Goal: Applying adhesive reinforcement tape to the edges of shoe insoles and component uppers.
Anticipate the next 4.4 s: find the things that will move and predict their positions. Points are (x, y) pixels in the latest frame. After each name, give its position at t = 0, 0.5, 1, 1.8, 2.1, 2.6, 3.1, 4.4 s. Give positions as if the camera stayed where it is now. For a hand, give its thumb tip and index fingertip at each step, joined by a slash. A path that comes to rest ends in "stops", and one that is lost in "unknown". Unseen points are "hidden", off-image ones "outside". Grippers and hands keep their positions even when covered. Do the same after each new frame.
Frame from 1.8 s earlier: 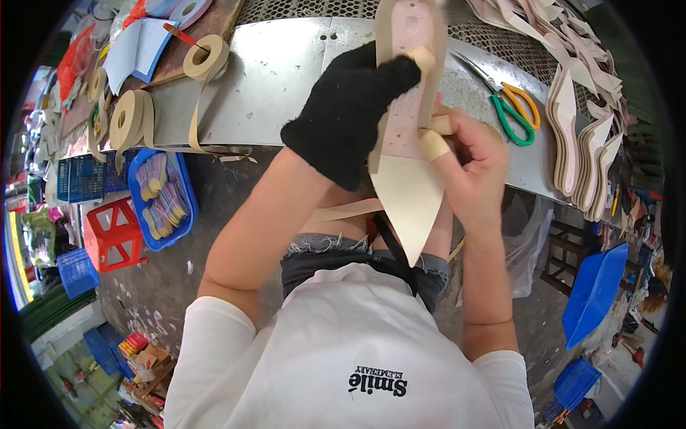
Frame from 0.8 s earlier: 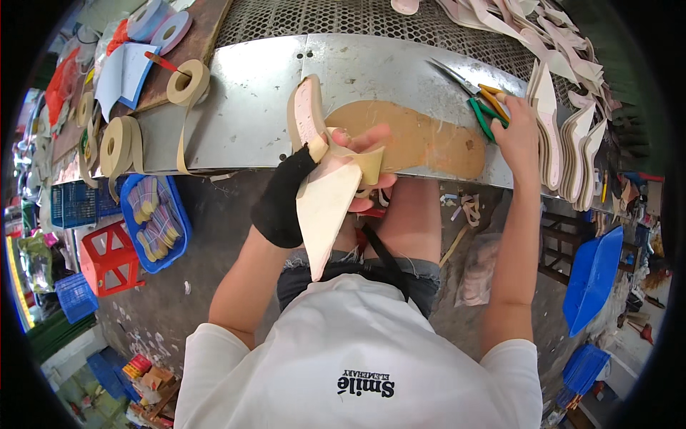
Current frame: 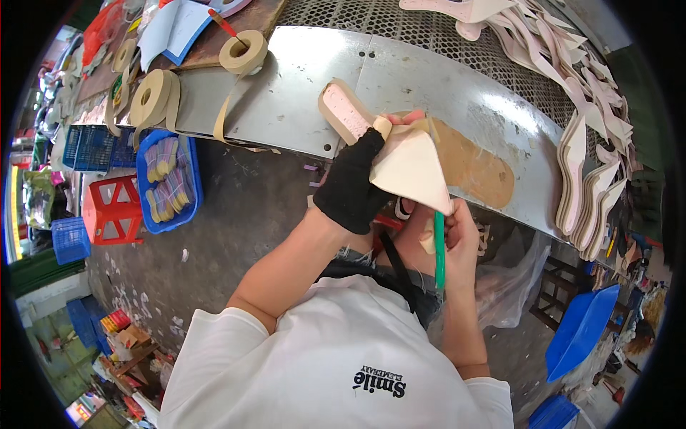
pink insole with cream pointed toe: (386, 145) (409, 149) (437, 166) (449, 184) (450, 197) (450, 180) (447, 187) (447, 171)
scissors with green and yellow handles: (439, 225) (499, 157) stops
long beige tape strip: (426, 129) (379, 160) (333, 192) (331, 186) (336, 186) (342, 179) hidden (403, 224)
left hand: (376, 119)/(389, 122) (423, 150)/(422, 139) (432, 132)/(430, 127) (448, 172)/(440, 170) (451, 183)/(446, 176) (447, 176)/(450, 140) (436, 194)/(446, 158) (413, 194)/(423, 171)
right hand: (414, 234)/(435, 218) (480, 164)/(479, 166) (445, 171)/(455, 175) (480, 111)/(478, 101) (482, 113)/(478, 100) (503, 108)/(492, 113) (510, 123)/(499, 119) (519, 116)/(513, 102)

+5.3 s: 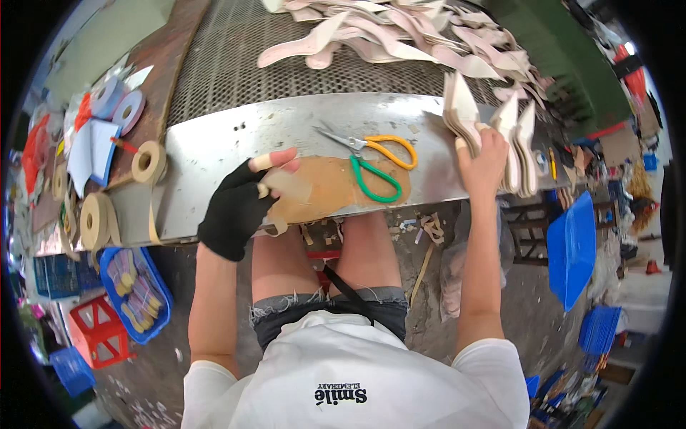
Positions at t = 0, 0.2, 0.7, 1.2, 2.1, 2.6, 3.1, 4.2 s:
scissors with green and yellow handles: (362, 148) (350, 149) (409, 114) stops
pink insole with cream pointed toe: (305, 45) (305, 45) (305, 45) (320, 106) (328, 139) (309, 146) (307, 177) (297, 171)
long beige tape strip: (284, 188) (282, 181) (239, 164) (241, 163) (410, 283) (333, 204) (359, 214) (310, 170)
left hand: (258, 189)/(279, 152) (275, 166)/(287, 150) (243, 175)/(254, 165) (249, 181)/(262, 174) (293, 152)/(288, 133) (323, 186)/(323, 183) (295, 180)/(288, 161) (297, 176)/(289, 161)
right hand: (463, 147)/(478, 133) (379, 178)/(381, 151) (348, 56)/(363, 53) (354, 104)/(357, 110) (554, 191)/(553, 185) (349, 191)/(348, 185) (362, 188)/(357, 179) (318, 160)/(314, 152)

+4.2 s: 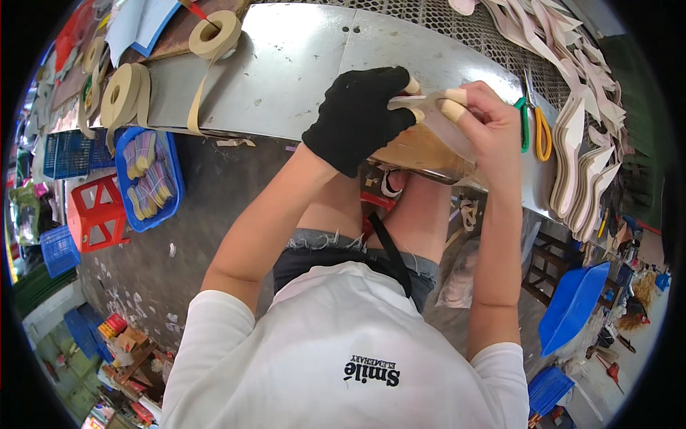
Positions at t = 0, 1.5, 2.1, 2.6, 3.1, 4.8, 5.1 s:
pink insole with cream pointed toe: (427, 107) (458, 141) (444, 156) (397, 186) (442, 167) (372, 159) (382, 129)
long beige tape strip: (434, 113) (476, 146) (480, 168) (509, 236) (474, 164) (425, 172) (439, 118)
left hand: (416, 113)/(413, 92) (450, 133)/(467, 118) (435, 154)/(453, 134) (427, 205)/(408, 200) (462, 128)/(463, 126) (367, 124)/(397, 135) (378, 99)/(399, 101)
right hand: (448, 107)/(446, 96) (495, 156)/(494, 144) (481, 170)/(489, 161) (536, 183)/(524, 182) (462, 183)/(466, 180) (524, 124)/(534, 122) (519, 145)/(522, 135)

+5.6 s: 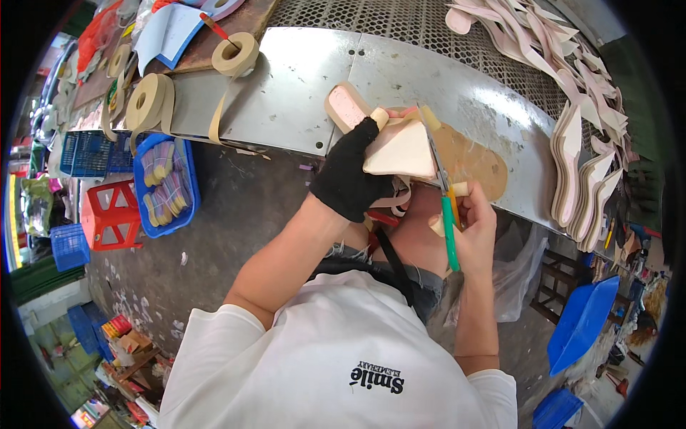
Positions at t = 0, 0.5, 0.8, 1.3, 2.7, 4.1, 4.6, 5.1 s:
scissors with green and yellow handles: (446, 195) (488, 141) (488, 141) (488, 141) (488, 141) (488, 141) (488, 141) (470, 139)
pink insole with cream pointed toe: (384, 137) (402, 151) (422, 153) (438, 180) (430, 163) (444, 157) (572, 148) (571, 160)
long beige tape strip: (429, 118) hidden hidden hidden hidden hidden (417, 157) (393, 119)
left hand: (372, 112)/(392, 116) (429, 155)/(422, 138) (433, 144)/(423, 137) (442, 159)/(437, 156) (423, 154)/(431, 131) (409, 183)/(417, 152) (394, 106)/(421, 117) (392, 70)/(386, 35)
right hand: (426, 217)/(449, 200) (461, 170)/(462, 178) (445, 175)/(451, 158) (466, 122)/(470, 142) (482, 131)/(471, 136) (498, 106)/(499, 91) (561, 170)/(581, 163) (466, 158)/(477, 134)

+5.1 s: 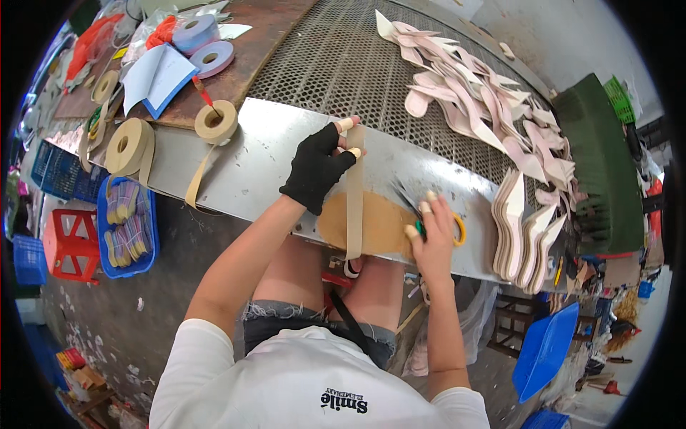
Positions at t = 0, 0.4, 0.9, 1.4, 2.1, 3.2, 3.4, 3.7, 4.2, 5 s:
scissors with green and yellow handles: (420, 216) (460, 194) stops
long beige tape strip: (355, 198) (352, 193) (346, 177) (346, 167) (349, 167) (350, 166) (346, 171) (351, 172) (349, 170) (350, 166)
pink insole with cream pointed toe: hidden hidden (419, 25) outside (344, 42) stops
pink insole with cream pointed toe: hidden hidden hidden hidden hidden hidden (370, 61) (370, 77) stops
pink insole with cream pointed toe: hidden hidden hidden hidden hidden hidden hidden (449, 35) (379, 53) (369, 62)
pink insole with cream pointed toe: hidden hidden hidden hidden hidden (431, 8) (431, 8) (468, 60) (446, 86) (473, 98)
left hand: (357, 155)/(356, 122) (356, 140)/(361, 132) (348, 152)/(357, 142) (349, 155)/(360, 143) (347, 157)/(359, 145) (344, 157)/(357, 145) stops
right hand: (417, 228)/(427, 207) (458, 120)/(464, 111) (435, 29)/(445, 33) (426, 4)/(427, 3) (439, 29)/(437, 17) (378, 23)/(370, 13) (355, 50)/(340, 34) (445, 44)/(455, 33) (433, 79)/(427, 61) (453, 73)/(452, 58)

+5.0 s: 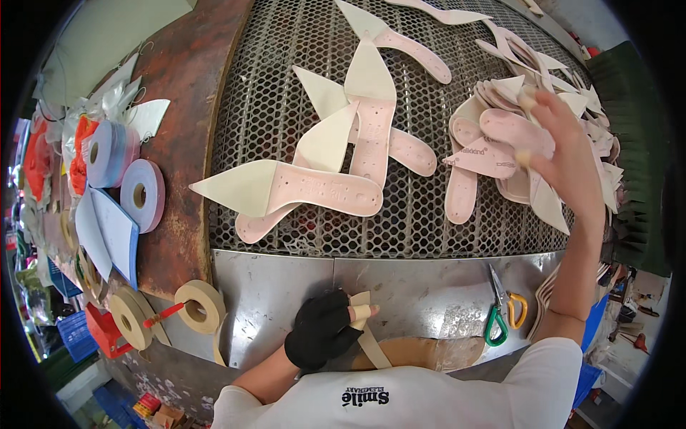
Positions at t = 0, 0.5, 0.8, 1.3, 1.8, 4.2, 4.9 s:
long beige tape strip: (371, 345) (370, 348) (373, 348) (379, 346) (368, 328) (385, 311) (385, 311)
pink insole with cream pointed toe: (372, 113) (347, 128) (342, 124) (354, 109) (411, 129) hidden hidden
pink insole with cream pointed toe: (359, 123) (359, 123) (359, 123) (328, 114) (387, 181) (296, 253) (253, 262)
pink insole with cream pointed toe: (439, 14) (439, 14) (439, 14) (439, 14) (439, 14) outside (269, 222)
left hand: (359, 321)/(374, 308) (357, 321)/(373, 310) (359, 323)/(375, 310) (359, 325)/(374, 321) (356, 303)/(361, 290) (263, 267)/(241, 229) (239, 277)/(209, 240)
right hand: (519, 150)/(516, 110) (334, 80)/(319, 70) (373, 93)/(368, 79) (389, 134)/(390, 123) (479, 192)/(494, 187) outside (409, 45)/(417, 32)

